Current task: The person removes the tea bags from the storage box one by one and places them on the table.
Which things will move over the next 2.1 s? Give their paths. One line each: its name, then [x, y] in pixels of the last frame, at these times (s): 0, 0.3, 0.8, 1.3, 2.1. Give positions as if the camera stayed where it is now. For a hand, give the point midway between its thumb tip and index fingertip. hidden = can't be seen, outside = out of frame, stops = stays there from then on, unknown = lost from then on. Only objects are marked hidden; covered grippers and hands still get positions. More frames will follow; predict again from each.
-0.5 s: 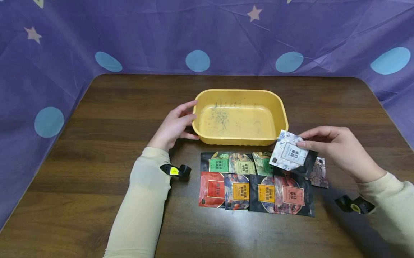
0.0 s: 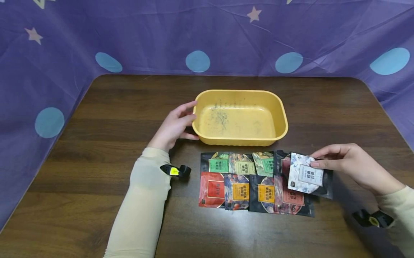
white and black tea bag packet: [309, 176] [316, 187] [320, 195] stops
right hand: [307, 161] [310, 172] [313, 181] stops

